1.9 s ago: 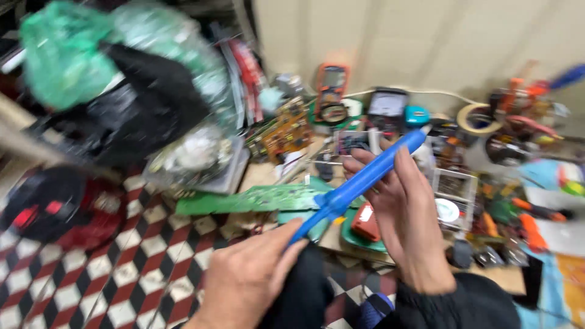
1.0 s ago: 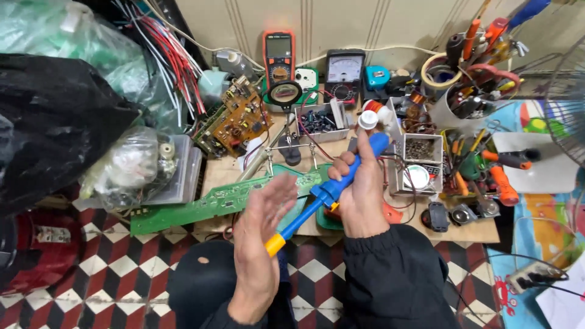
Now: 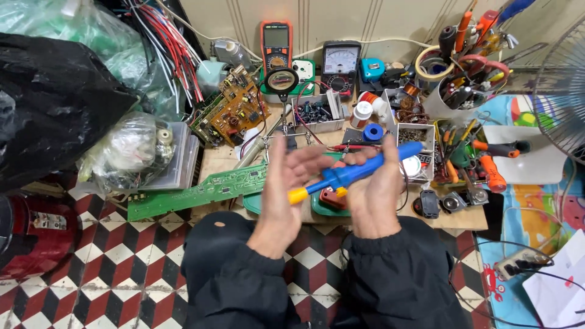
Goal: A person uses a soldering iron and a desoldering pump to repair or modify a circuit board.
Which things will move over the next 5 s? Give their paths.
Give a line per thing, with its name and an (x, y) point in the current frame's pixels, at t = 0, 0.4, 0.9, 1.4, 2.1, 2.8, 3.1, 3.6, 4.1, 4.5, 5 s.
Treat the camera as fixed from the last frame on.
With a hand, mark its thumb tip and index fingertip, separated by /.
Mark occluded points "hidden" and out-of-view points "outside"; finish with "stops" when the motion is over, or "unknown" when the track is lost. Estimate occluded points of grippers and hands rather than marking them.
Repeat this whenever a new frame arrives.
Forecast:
blue desoldering pump with yellow cap: (347, 175) (315, 172) (286, 143) (264, 71) (225, 74) (243, 87) (243, 88) (235, 85) (260, 72) (299, 83) (301, 92)
left hand: (274, 139)/(322, 148) (306, 202)/(294, 162) (298, 146)/(292, 136) (278, 55)/(275, 64) (202, 48)/(227, 51) (220, 70)/(242, 76) (222, 72)/(243, 77) (214, 66)/(232, 72) (241, 47)/(281, 57) (320, 80)/(322, 85) (325, 97)/(323, 93)
right hand: (391, 133)/(381, 149) (363, 138)/(349, 143) (326, 158)/(304, 172) (298, 135)/(305, 99) (316, 115)/(302, 119) (313, 109)/(304, 101) (311, 106)/(305, 99) (315, 105)/(307, 97) (339, 83)/(317, 96) (366, 75)/(331, 89) (365, 80)/(331, 94)

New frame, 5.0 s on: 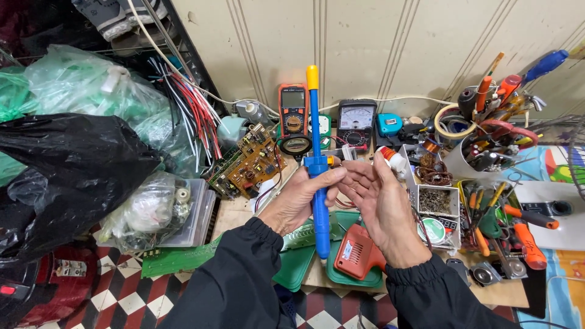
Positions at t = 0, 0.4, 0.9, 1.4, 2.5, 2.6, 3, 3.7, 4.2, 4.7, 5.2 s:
blue desoldering pump with yellow cap: (316, 165) (317, 169) (316, 169) (268, 159) (292, 167) (294, 167) (302, 171) (302, 172) (299, 173) (296, 169) (295, 166)
left hand: (341, 173)/(340, 165) (344, 177)/(340, 173) (345, 174)/(341, 177) (289, 143)/(288, 146) (305, 165)/(308, 154) (307, 165)/(311, 156) (311, 175)/(311, 165) (311, 176)/(308, 165) (309, 172)/(309, 166) (311, 175)/(311, 173) (310, 172)/(309, 168)
right hand: (382, 153)/(348, 163) (380, 155)/(346, 164) (380, 155)/(346, 165) (333, 188)/(318, 199) (297, 229)/(302, 212) (298, 226)/(300, 215) (304, 223)/(301, 222) (305, 224)/(305, 227) (302, 225)/(305, 227) (296, 228)/(314, 216) (298, 224)/(321, 211)

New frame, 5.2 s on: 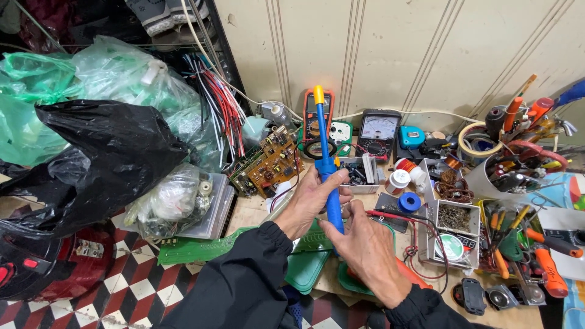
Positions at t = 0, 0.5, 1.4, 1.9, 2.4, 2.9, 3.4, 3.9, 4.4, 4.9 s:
blue desoldering pump with yellow cap: (326, 170) (312, 169) (341, 200) (325, 245) (319, 253) (335, 228) (337, 225) (333, 221) (332, 220) (331, 235)
left hand: (343, 176)/(340, 173) (315, 156)/(328, 160) (351, 222)/(348, 189) (315, 254)/(307, 244) (319, 258)/(319, 254) (337, 242)/(317, 221) (348, 241)/(317, 222) (346, 228)/(322, 249) (344, 228)/(322, 250) (323, 244)/(325, 236)
right hand: (324, 226)/(348, 216) (329, 214)/(346, 204) (489, 162)/(457, 163) (381, 219)/(364, 219) (352, 212)/(331, 237) (441, 167)/(407, 178) (470, 168)/(422, 177) (472, 169)/(422, 177) (470, 168)/(422, 177) (411, 183)/(379, 202)

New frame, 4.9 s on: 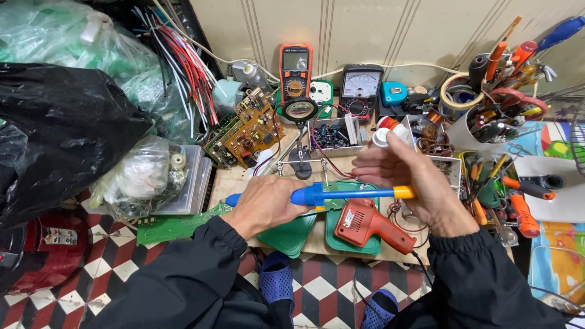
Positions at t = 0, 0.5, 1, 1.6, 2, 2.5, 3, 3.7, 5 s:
blue desoldering pump with yellow cap: (313, 195) (312, 212) (304, 170) (178, 195) (165, 208) (217, 186) (255, 167) (259, 165) (266, 160)
orange soldering gun: (363, 224) (363, 224) (363, 224) (360, 216) (380, 218) (384, 232) (370, 225) (374, 231) (369, 235)
left hand: (305, 205)/(307, 197) (314, 221)/(311, 216) (309, 188)/(297, 175) (179, 188)/(195, 180) (167, 202)/(185, 184) (239, 177)/(229, 161) (270, 157)/(266, 151) (275, 154)/(270, 147) (281, 149)/(277, 146)
right hand: (393, 134)/(360, 157) (342, 165)/(321, 191) (540, 120)/(464, 119) (383, 234)/(384, 201) (387, 234)/(396, 214) (360, 244)/(381, 213) (349, 237)/(358, 216) (351, 242)/(365, 222) (350, 244)/(354, 229)

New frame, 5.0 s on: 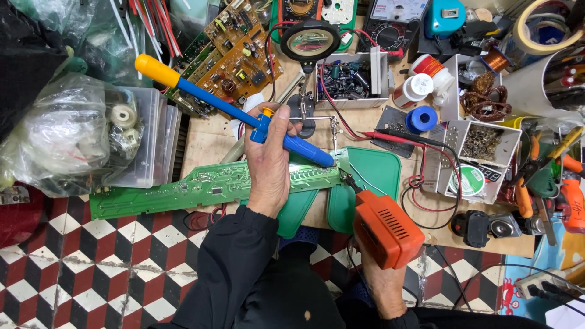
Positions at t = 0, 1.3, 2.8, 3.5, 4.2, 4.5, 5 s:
blue desoldering pump with yellow cap: (260, 128) (262, 126) (262, 128) (281, 144) (299, 135) (299, 126) (270, 123)
orange soldering gun: (387, 229) (388, 227) (440, 234) (543, 200) (522, 236) (418, 237) (392, 232)
left hand: (283, 114)/(277, 103) (286, 114)/(279, 104) (284, 116)/(269, 106) (315, 124)/(294, 113) (330, 132)/(312, 112) (335, 120)/(323, 103) (300, 111)/(289, 99)
right hand: (360, 231)/(367, 214) (359, 228)/(369, 210) (396, 230)/(406, 223) (490, 185)/(481, 202) (469, 220)/(476, 218) (378, 242)/(406, 217) (361, 238)/(376, 217)

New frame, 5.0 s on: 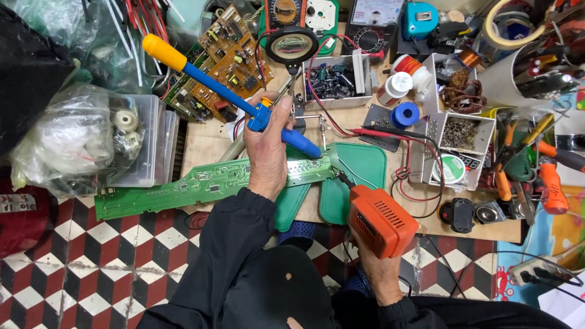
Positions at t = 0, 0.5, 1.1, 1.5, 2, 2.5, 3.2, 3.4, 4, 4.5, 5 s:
blue desoldering pump with yellow cap: (259, 117) (258, 119) (257, 120) (258, 120) (259, 120) (261, 120) (263, 117) (266, 114) (281, 96) (285, 96) (287, 95)
left hand: (285, 105)/(275, 95) (286, 108)/(278, 99) (285, 108)/(276, 100) (287, 109)/(277, 101) (289, 109)/(279, 102) (291, 109)/(281, 101) (291, 107)/(282, 99) (292, 103)/(283, 95) (306, 86)/(301, 77) (309, 85)/(303, 77) (311, 84)/(307, 78)

